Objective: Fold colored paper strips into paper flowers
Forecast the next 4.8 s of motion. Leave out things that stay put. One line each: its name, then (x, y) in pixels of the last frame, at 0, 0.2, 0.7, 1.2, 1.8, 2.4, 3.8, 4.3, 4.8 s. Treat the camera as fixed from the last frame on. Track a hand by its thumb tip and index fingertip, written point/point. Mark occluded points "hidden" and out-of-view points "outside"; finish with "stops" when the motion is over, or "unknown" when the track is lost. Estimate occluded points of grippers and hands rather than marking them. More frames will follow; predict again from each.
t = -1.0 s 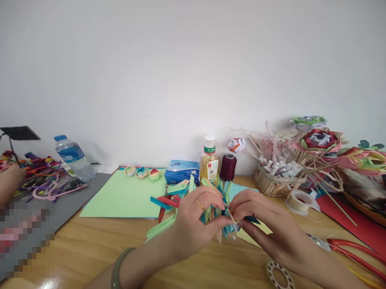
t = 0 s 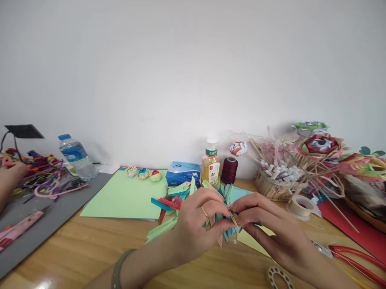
blue and green folded paper flower: (232, 226) (232, 228) (232, 235) (231, 230) (232, 235) (234, 239) (247, 284) hidden hidden
thin yellowish tape roll with perforated core: (280, 279) (280, 279) (280, 279) (280, 279) (280, 279) (280, 279) outside hidden hidden
left hand: (235, 221)/(231, 218) (237, 223)/(231, 220) (240, 233)/(227, 219) (235, 220)/(227, 218) (235, 223)/(222, 218) (229, 221)/(227, 217) outside/(252, 269) outside outside
right hand: (244, 220)/(235, 226) (242, 220)/(236, 227) (236, 224)/(238, 232) (232, 217)/(235, 223) (231, 217)/(235, 221) (230, 218)/(237, 219) outside outside unknown

